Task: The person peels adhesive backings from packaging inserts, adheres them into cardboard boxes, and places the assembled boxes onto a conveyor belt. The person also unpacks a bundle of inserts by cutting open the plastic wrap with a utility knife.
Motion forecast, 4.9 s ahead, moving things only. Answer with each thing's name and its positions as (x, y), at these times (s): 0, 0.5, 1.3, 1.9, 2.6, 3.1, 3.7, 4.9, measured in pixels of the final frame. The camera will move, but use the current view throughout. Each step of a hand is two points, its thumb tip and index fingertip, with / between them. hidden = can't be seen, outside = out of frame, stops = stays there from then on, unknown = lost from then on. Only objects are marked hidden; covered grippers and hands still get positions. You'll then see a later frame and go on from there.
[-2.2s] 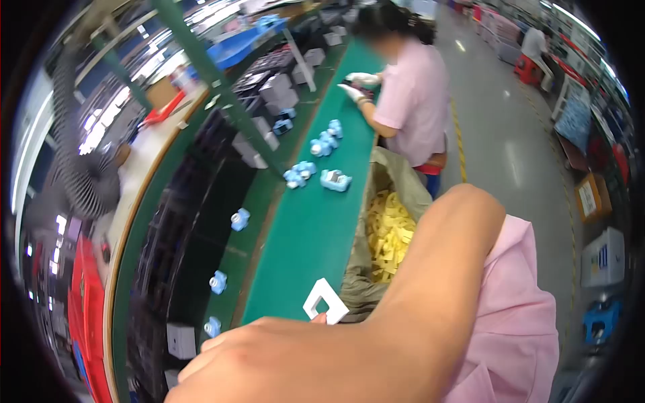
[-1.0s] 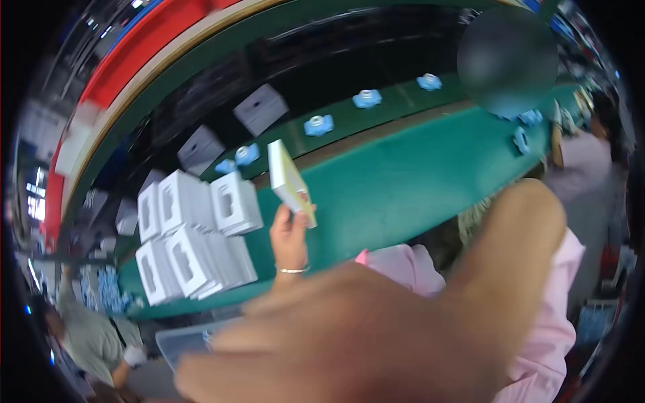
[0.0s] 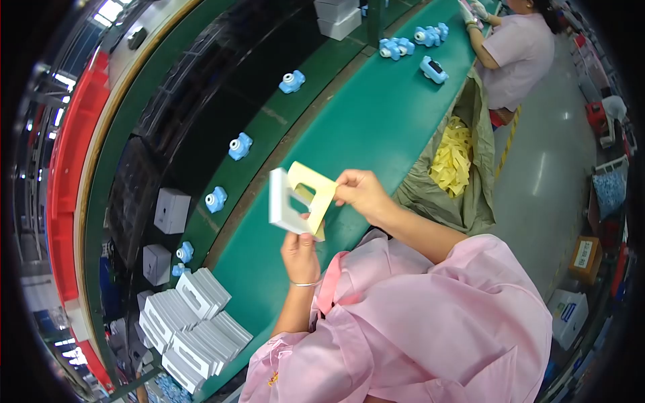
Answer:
white foam insert: (287, 204) (268, 194) (257, 200) (233, 227) (297, 180) (309, 172) (314, 167) (314, 156)
yellow adhesive backing: (313, 195) (474, 125) hidden hidden hidden hidden hidden hidden
white cardboard box: (336, 7) (336, 7) (331, 3) (290, 103) (303, 179) (311, 175) (315, 170) (317, 162)
left hand: (308, 233)/(305, 219) (264, 217)/(262, 203) (278, 223)/(271, 217) (261, 242)/(251, 238) (303, 212)/(289, 198) (309, 205)/(298, 190) (312, 199)/(302, 185) (317, 190)/(306, 174)
right hand: (333, 197)/(332, 197) (475, 140)/(476, 143) (334, 9)/(329, 2) (302, 120)/(288, 108) (334, 192)/(325, 169) (340, 182)/(336, 164) (344, 177)/(341, 161) (345, 165)/(337, 148)

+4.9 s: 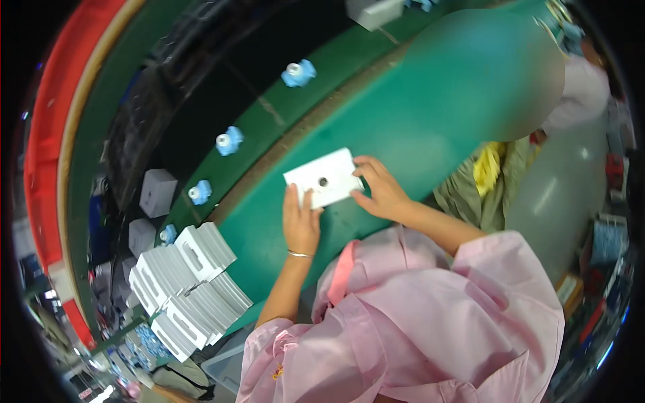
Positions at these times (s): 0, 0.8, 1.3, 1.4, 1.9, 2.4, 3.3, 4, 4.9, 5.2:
white foam insert: (321, 179) (186, 146) (180, 159) stops
white cardboard box: (324, 180) (188, 150) (186, 160) stops
white foam insert: hidden (197, 253) (200, 250) (203, 245) (331, 201) (388, 166) (336, 136) (261, 206) (372, 134) (373, 133)
white cardboard box: (375, 12) (375, 12) (375, 12) (375, 12) (375, 12) (375, 12) (375, 12) (373, 87) (385, 129) (387, 127)
left hand: (318, 209)/(308, 191) (195, 166)/(184, 161) (210, 256)/(197, 257) (217, 253)/(205, 253) (359, 235)/(348, 213) (413, 213)/(413, 195) (371, 150)/(353, 133) (296, 218)/(281, 209) (377, 162)/(366, 146) (378, 160)/(369, 144)
right hand: (356, 193)/(351, 171) (349, 116)/(346, 111) (346, 136)/(343, 134) (345, 143)/(344, 141) (366, 221)/(349, 214) (441, 181)/(441, 179) (465, 51)/(464, 32) (383, 111)/(366, 90) (415, 141)/(414, 125) (415, 140)/(415, 124)

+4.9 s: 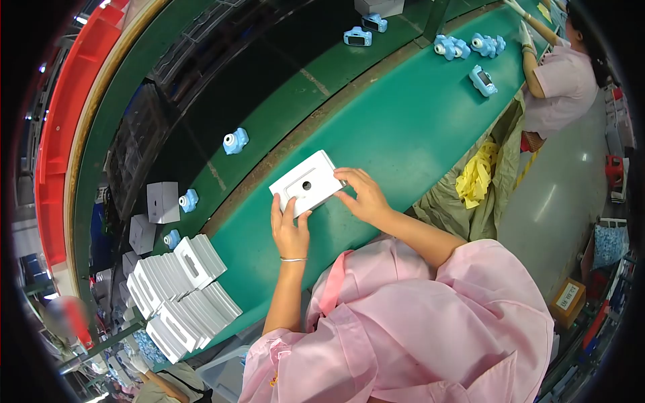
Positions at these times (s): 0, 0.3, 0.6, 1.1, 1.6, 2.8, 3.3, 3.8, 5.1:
white foam insert: (305, 184) (307, 182) (308, 182) (310, 179) (312, 177) (394, 79) (292, 169) (294, 178) (224, 133)
white cardboard box: (307, 183) (309, 181) (310, 181) (312, 179) (313, 178) (386, 87) (294, 173) (299, 175) (233, 136)
white cardboard box: outside outside outside outside outside outside outside outside (347, 10)
left hand: (306, 213)/(293, 200) (307, 212)/(296, 198) (309, 210)/(297, 196) (311, 208)/(301, 194) (312, 206)/(302, 190) (324, 220)/(319, 206) (269, 200)/(275, 188) (289, 204)/(272, 191) (289, 196)/(287, 194)
right hand: (340, 193)/(337, 176) (342, 191)/(339, 175) (343, 189)/(340, 174) (345, 185)/(343, 171) (345, 186)/(339, 165) (401, 121)/(421, 79) (323, 177)/(296, 146) (308, 184)/(297, 149) (363, 3)/outside

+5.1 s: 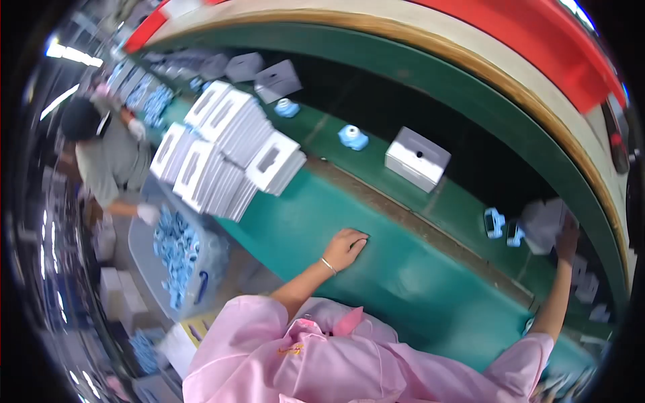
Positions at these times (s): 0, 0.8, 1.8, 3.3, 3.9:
white foam insert: (270, 160) (332, 227) (418, 296) (400, 273) (398, 272)
white cardboard box: (551, 217) (384, 245) stops
left hand: (363, 243)/(365, 239) (314, 258)/(321, 243) (399, 311)/(415, 292) (374, 283)/(384, 269) (374, 281)/(384, 267)
right hand: (561, 235)/(566, 215) (337, 273)/(344, 256) outside (403, 304)/(414, 298) (404, 304)/(413, 299)

